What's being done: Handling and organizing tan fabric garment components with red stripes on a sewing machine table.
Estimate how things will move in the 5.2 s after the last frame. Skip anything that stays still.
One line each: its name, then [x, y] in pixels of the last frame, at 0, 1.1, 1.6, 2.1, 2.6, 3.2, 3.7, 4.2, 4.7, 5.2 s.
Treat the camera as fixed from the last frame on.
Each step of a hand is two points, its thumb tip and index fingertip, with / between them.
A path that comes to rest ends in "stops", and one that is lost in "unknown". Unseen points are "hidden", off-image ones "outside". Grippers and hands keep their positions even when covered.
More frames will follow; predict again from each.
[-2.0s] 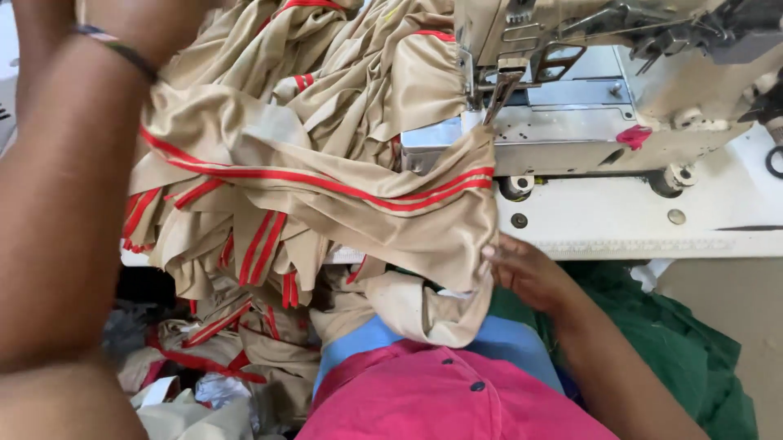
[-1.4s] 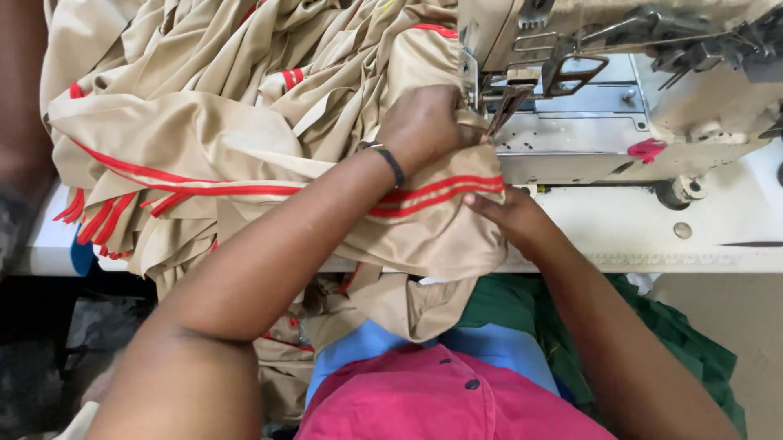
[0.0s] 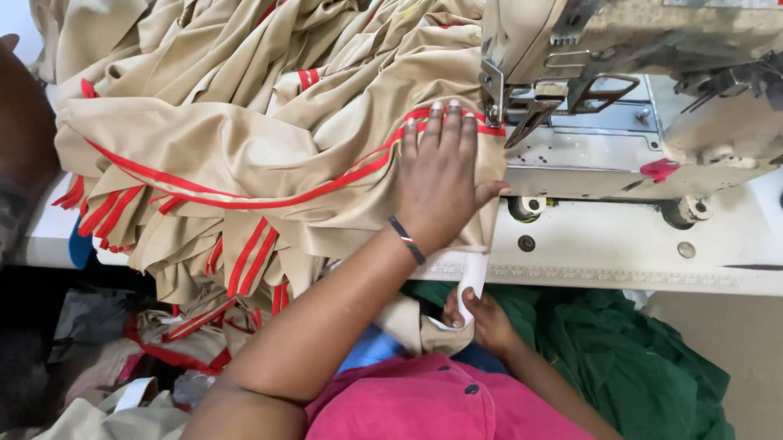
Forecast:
tan fabric panel with red stripes: [318, 177] [389, 65] [389, 65] [389, 65] [389, 65] [389, 65] [389, 65] [389, 65] [389, 65] hidden
tan fabric panel with red stripes: [416, 328] [420, 261] [351, 275] [338, 189] [367, 207] [335, 169] [328, 184] [322, 187] [327, 181] [292, 154]
tan fabric panel with red stripes: hidden hidden hidden [406, 338] [406, 338] [406, 338] hidden hidden hidden [441, 282]
left hand: [504, 183]/[461, 120] [421, 257]/[423, 223] [293, 342]/[301, 318] outside [476, 142]/[473, 139] [505, 144]/[480, 133] [464, 132]/[458, 124] [513, 166]/[471, 108] [496, 163]/[464, 136] [482, 96]/[466, 72]
right hand: [463, 284]/[444, 304] [466, 227]/[463, 217] [393, 319]/[377, 308] [506, 302]/[493, 297] [559, 236]/[543, 171] [470, 225]/[484, 239] [457, 297]/[451, 300] [477, 296]/[471, 319] [466, 278]/[447, 313] [499, 200]/[477, 227]

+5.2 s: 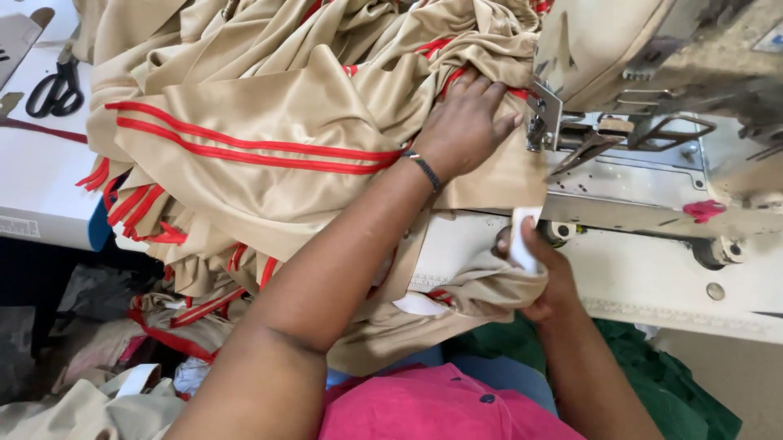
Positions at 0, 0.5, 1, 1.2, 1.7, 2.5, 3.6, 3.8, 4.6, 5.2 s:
tan fabric panel with red stripes: [324, 159] [294, 166] [294, 188] stops
tan fabric panel with red stripes: [459, 299] [440, 280] [428, 303] [456, 307] [421, 255] [440, 283] [431, 292] [433, 289] [437, 294] [440, 291]
tan thread cone with green core: hidden hidden hidden hidden outside outside [414, 169] [394, 154] outside outside
left hand: [519, 114]/[504, 88] [446, 132]/[444, 111] [356, 320]/[383, 294] [405, 376]/[409, 338] [172, 110]/[160, 81] outside [412, 194]/[435, 157] [385, 169]/[407, 141] outside [56, 18]/[98, 22]
right hand: [527, 222]/[501, 247] [482, 245]/[478, 241] [479, 296]/[471, 278] [465, 323]/[452, 306] [522, 300]/[520, 296] [515, 294]/[519, 310] [520, 290]/[520, 290] [520, 289]/[519, 289] [517, 300]/[522, 315] [521, 296]/[522, 309]

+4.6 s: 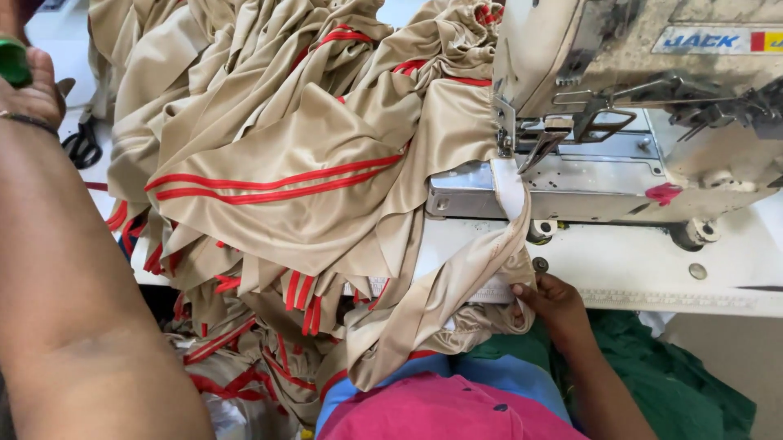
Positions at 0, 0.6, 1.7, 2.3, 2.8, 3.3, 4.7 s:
tan fabric panel with red stripes: [438, 293] [441, 291] [372, 209] [320, 193] [388, 225] [327, 220] [309, 178]
tan fabric panel with red stripes: [396, 334] [396, 334] [396, 334] [396, 334] [396, 334] hidden [437, 295]
tan thread cone with green core: [10, 59] [16, 5] hidden hidden hidden hidden hidden
left hand: outside/[27, 58] [98, 81]/[131, 81] [364, 138]/[371, 103] [499, 170]/[482, 164] [482, 154]/[483, 139] [488, 167]/[478, 144] [482, 124]/[465, 90]
right hand: [512, 291]/[519, 305] [516, 287]/[519, 299] [498, 254]/[488, 247] [467, 234]/[471, 242] [465, 261]/[458, 257] [462, 291]/[456, 283] [499, 219]/[489, 256]

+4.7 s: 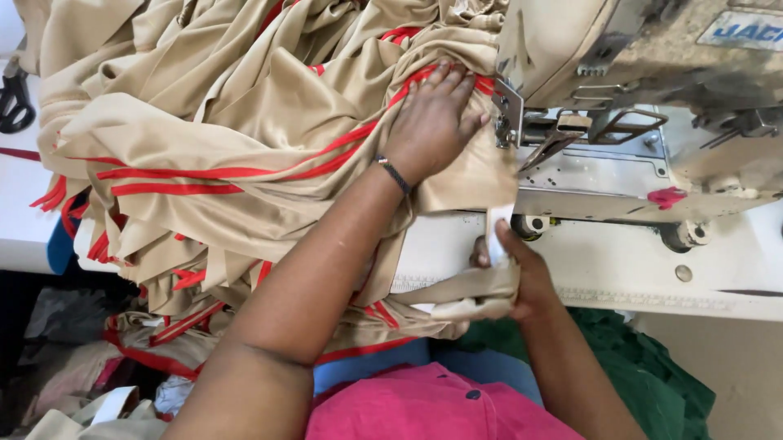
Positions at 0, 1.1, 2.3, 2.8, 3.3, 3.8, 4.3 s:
tan fabric panel with red stripes: [288, 171] [266, 166] stops
tan fabric panel with red stripes: [428, 306] [410, 308] [423, 268] [446, 261] [375, 246] [432, 253] [371, 184]
left hand: [490, 113]/[473, 70] [355, 367]/[369, 350] [470, 163]/[451, 156] [491, 136]/[490, 118] [501, 187]/[488, 150] [517, 185]/[481, 103] [497, 191]/[469, 125]
right hand: [500, 222]/[486, 262] [444, 314]/[435, 305] [485, 267]/[462, 276] [455, 291]/[452, 282] [454, 289]/[444, 288] [456, 301]/[450, 320] [473, 293]/[446, 321]

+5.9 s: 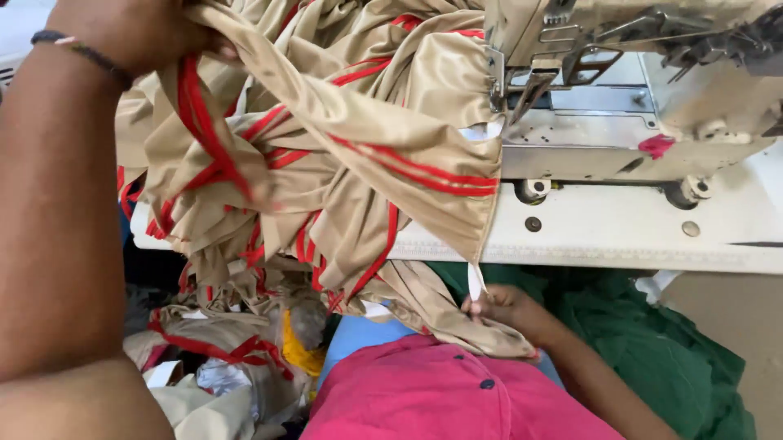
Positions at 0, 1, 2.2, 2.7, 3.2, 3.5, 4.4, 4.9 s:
tan fabric panel with red stripes: [367, 147] [414, 184] [365, 215] [325, 192] [350, 199] [346, 199] [301, 122] [268, 146]
tan fabric panel with red stripes: [447, 312] [447, 312] [447, 312] [447, 312] [449, 274] [431, 316] [446, 238] [400, 243]
left hand: [245, 54]/[238, 22] [485, 114]/[490, 86] [484, 143]/[482, 127] [506, 123]/[470, 68] [481, 145]/[462, 119] [500, 172]/[456, 118] [444, 35]/[444, 39] [316, 286]/[320, 278]
right hand: [481, 302]/[473, 300] [460, 210]/[459, 215] [457, 268]/[453, 268] [468, 266]/[466, 304] [480, 239]/[490, 243] [478, 275]/[461, 300] [523, 169]/[487, 183] [450, 282]/[432, 281]

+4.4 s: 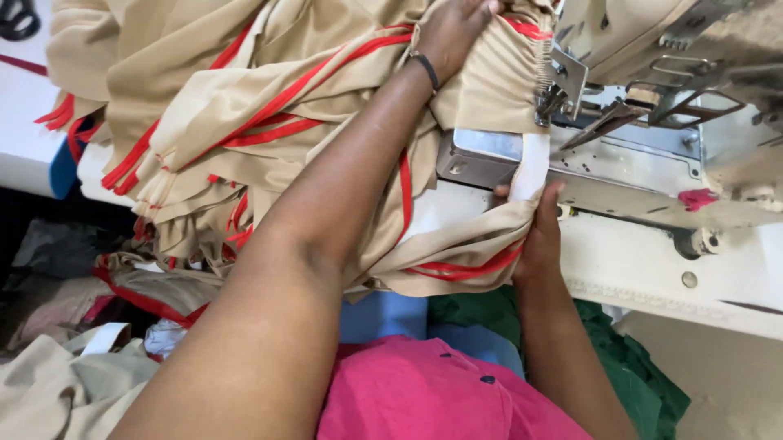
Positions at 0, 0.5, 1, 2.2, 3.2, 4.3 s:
tan fabric panel with red stripes: [312, 86] [274, 116] hidden hidden hidden hidden
tan fabric panel with red stripes: [453, 251] [403, 247] [393, 143] [334, 181] [339, 188] [349, 181]
left hand: [497, 19]/[493, 23] [305, 287]/[310, 276] [210, 69]/outside [498, 126]/[501, 94] [527, 126]/[511, 120] [554, 160]/[527, 77]
right hand: [550, 192]/[507, 198] [446, 296]/[427, 291] [522, 314]/[517, 280] [471, 278]/[461, 265] [469, 275]/[461, 267] [468, 289]/[457, 275]

